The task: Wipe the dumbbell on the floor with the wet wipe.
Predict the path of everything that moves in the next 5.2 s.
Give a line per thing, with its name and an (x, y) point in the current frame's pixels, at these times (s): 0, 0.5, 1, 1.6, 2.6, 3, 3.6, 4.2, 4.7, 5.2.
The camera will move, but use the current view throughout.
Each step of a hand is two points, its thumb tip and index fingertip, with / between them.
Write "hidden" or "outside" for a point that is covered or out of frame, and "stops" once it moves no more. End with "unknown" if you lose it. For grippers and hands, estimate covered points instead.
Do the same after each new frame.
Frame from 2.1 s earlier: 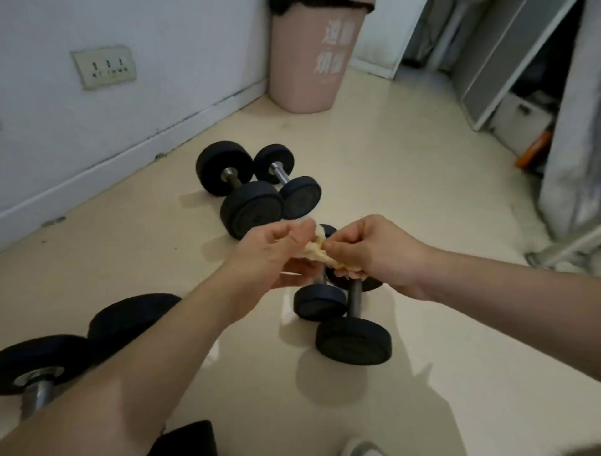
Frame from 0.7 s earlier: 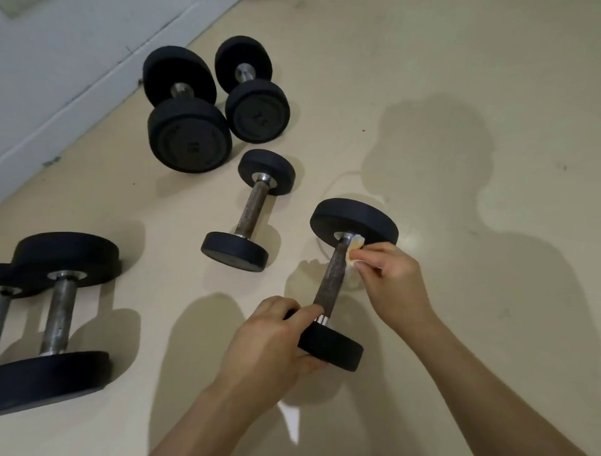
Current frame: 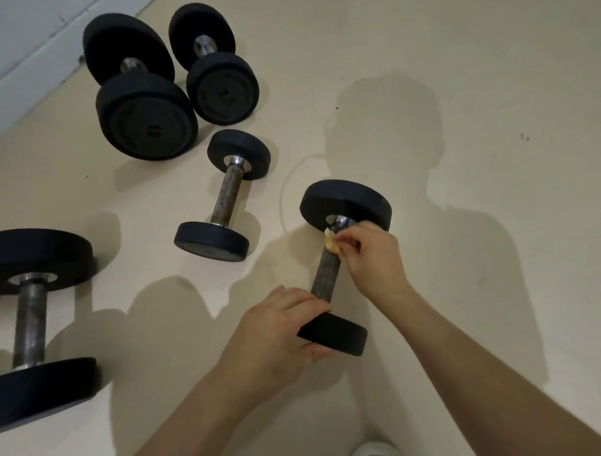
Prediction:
stained wet wipe: (332, 242) (325, 282) (335, 294) (333, 239) (351, 292) (372, 256) (390, 269) (394, 289) (440, 275) (444, 325)
medium black dumbbell: (329, 269) (334, 266) (343, 262) (344, 268) (374, 277) (391, 285) (406, 291) (415, 291) (429, 295) (448, 297)
left hand: (332, 350)/(331, 307) (342, 356)/(343, 308) (345, 300)/(354, 293) (352, 316)/(355, 317) (379, 360)/(364, 308) (398, 375)/(388, 318) (391, 378)/(414, 335) (406, 309)/(417, 304) (438, 261)/(439, 259) (444, 319)/(446, 317)
right hand: (340, 246)/(334, 241) (330, 271)/(325, 268) (328, 288)/(331, 284) (349, 243)/(342, 238) (367, 298)/(355, 295) (390, 256)/(381, 253) (406, 274)/(396, 267) (402, 283)/(392, 277) (451, 304)/(448, 298) (473, 344)/(456, 339)

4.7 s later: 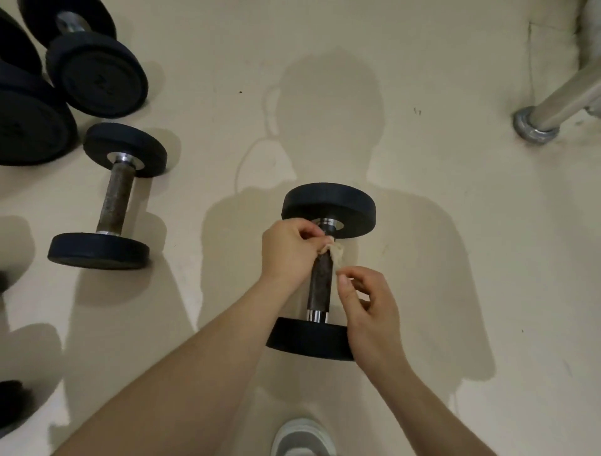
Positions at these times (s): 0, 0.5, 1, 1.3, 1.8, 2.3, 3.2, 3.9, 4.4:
stained wet wipe: (334, 251) (341, 298) (370, 275) (383, 298) (428, 281) (439, 320) (456, 311) (439, 248) (443, 266)
medium black dumbbell: (322, 273) (337, 271) (360, 272) (370, 275) (402, 282) (404, 283) (418, 287) (411, 287) (418, 289)
left hand: (332, 238)/(332, 236) (342, 292)/(341, 290) (369, 270)/(369, 269) (385, 286)/(387, 285) (425, 282)/(426, 281) (425, 303)/(433, 304) (437, 302)/(445, 304) (428, 266)/(439, 240) (434, 266)/(439, 265)
right hand: (341, 278)/(338, 272) (355, 313)/(345, 310) (383, 323)/(408, 311) (405, 319)/(420, 304) (446, 327)/(463, 303) (465, 332)/(458, 319) (511, 306)/(491, 300) (491, 308)/(473, 306) (510, 316)/(489, 311)

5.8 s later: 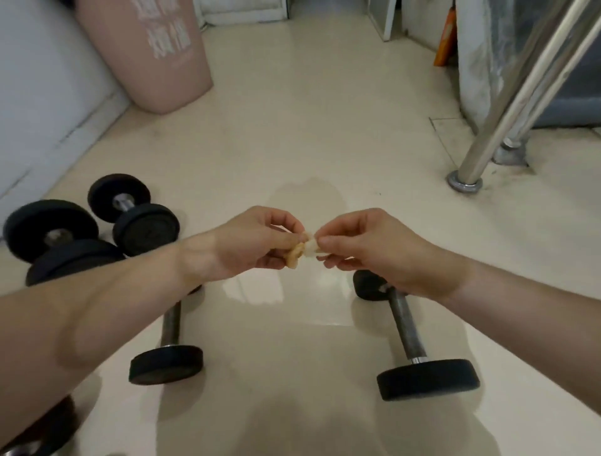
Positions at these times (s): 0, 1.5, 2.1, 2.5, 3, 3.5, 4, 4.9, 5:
stained wet wipe: (304, 248) (197, 388) (237, 367) (231, 349) (217, 329) (240, 346) (230, 325) (231, 319) (253, 339)
small black dumbbell: (172, 322) (227, 354) (235, 348) (239, 349) (245, 349) (249, 344) (252, 342) (259, 335) (258, 331)
left hand: (305, 242)/(306, 241) (187, 389)/(185, 399) (224, 364)/(227, 358) (229, 354)/(227, 351) (209, 355)/(217, 338) (231, 353)/(242, 350) (220, 331)/(229, 327) (224, 326)/(235, 321) (240, 345)/(252, 342)
right hand: (317, 243)/(311, 247) (240, 405)/(224, 386) (216, 389)/(248, 344) (221, 386)/(253, 347) (205, 409)/(257, 340) (223, 389)/(268, 332) (227, 386)/(268, 335) (246, 361)/(276, 329) (250, 356)/(279, 327)

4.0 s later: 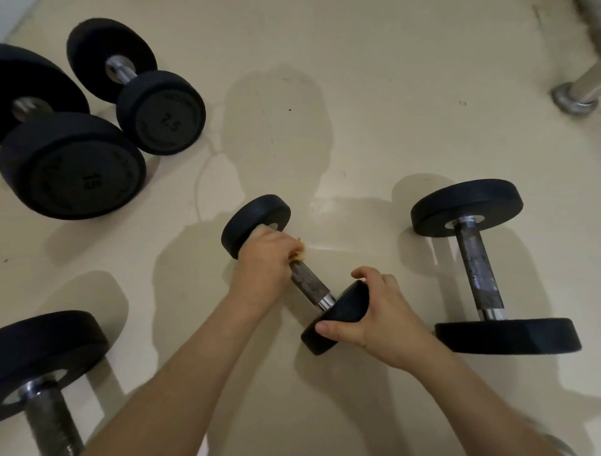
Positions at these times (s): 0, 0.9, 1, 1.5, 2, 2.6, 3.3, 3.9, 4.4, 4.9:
stained wet wipe: (298, 252) (298, 244) (330, 271) (316, 243) (321, 242) (354, 249) (369, 231) (339, 213) (355, 232) (364, 200)
small black dumbbell: (300, 270) (309, 263) (307, 258) (318, 255) (323, 246) (334, 229) (355, 213) (341, 217) (350, 216) (368, 216)
left hand: (285, 258)/(296, 254) (290, 252)/(303, 247) (315, 277)/(327, 274) (309, 251)/(318, 249) (317, 249)/(323, 235) (345, 252)/(351, 247) (361, 236)/(365, 233) (338, 222)/(344, 216) (347, 239)/(355, 233) (363, 213)/(368, 206)
right hand: (316, 328)/(349, 268) (337, 300)/(361, 262) (341, 293)/(365, 260) (341, 281)/(376, 250) (357, 266)/(374, 251) (351, 275)/(399, 225) (367, 266)/(409, 214) (337, 264)/(364, 263) (340, 269)/(383, 240) (367, 264)/(394, 237)

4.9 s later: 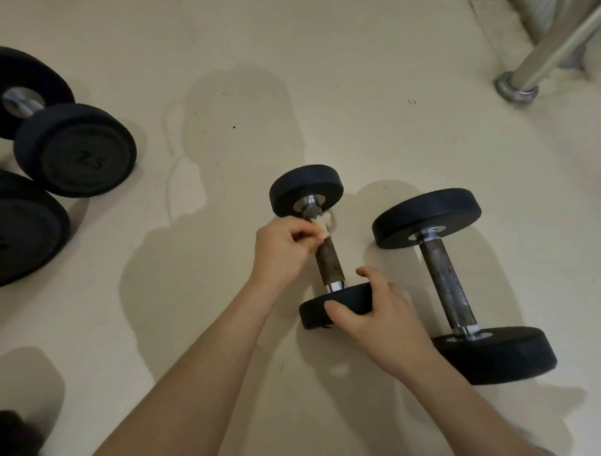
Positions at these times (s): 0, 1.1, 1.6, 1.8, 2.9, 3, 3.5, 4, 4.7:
stained wet wipe: (320, 225) (321, 220) (326, 219) (344, 219) (367, 223) (364, 227) (310, 225) outside outside
small black dumbbell: (324, 246) (325, 247) (338, 243) (340, 244) (359, 237) (357, 236) (319, 246) stops
left hand: (321, 239)/(325, 231) (315, 228)/(317, 222) (328, 233)/(331, 226) (340, 224)/(341, 217) (366, 236)/(367, 227) (361, 239)/(364, 233) (299, 226)/(316, 223) outside outside
right hand: (329, 301)/(356, 262) (319, 314)/(356, 256) (326, 312)/(371, 248) (333, 311)/(369, 251) (381, 292)/(392, 270) (377, 294)/(390, 274) (343, 187)/(330, 221) outside (72, 200)/outside

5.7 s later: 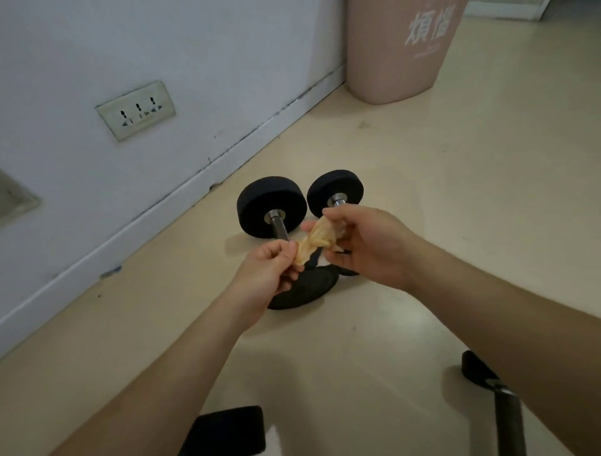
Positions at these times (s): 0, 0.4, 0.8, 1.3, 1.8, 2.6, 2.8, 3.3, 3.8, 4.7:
stained wet wipe: (316, 241) (346, 262) (343, 279) (333, 327) (355, 369) (316, 337) (322, 380) (320, 358) (326, 323) (361, 324)
large black dumbbell marked 15: (282, 235) (282, 235) (286, 274) (333, 354) (352, 352) (331, 362) (327, 360) (327, 361) (350, 355) (381, 350)
left hand: (298, 244)/(306, 262) (298, 278)/(299, 248) (302, 326)/(306, 300) (372, 431)/(375, 384) outside/(406, 401) (345, 426)/(327, 414) (351, 446)/(315, 414) (352, 449)/(316, 412) (408, 428)/(369, 400) (433, 436)/(424, 393)
right hand: (324, 213)/(314, 219) (335, 267)/(336, 258) (339, 277)/(329, 264) (343, 335)/(325, 328) (360, 370)/(346, 371) (320, 335)/(318, 329) (325, 375)/(320, 374) (316, 350)/(311, 350) (342, 329)/(332, 326) (370, 323)/(366, 327)

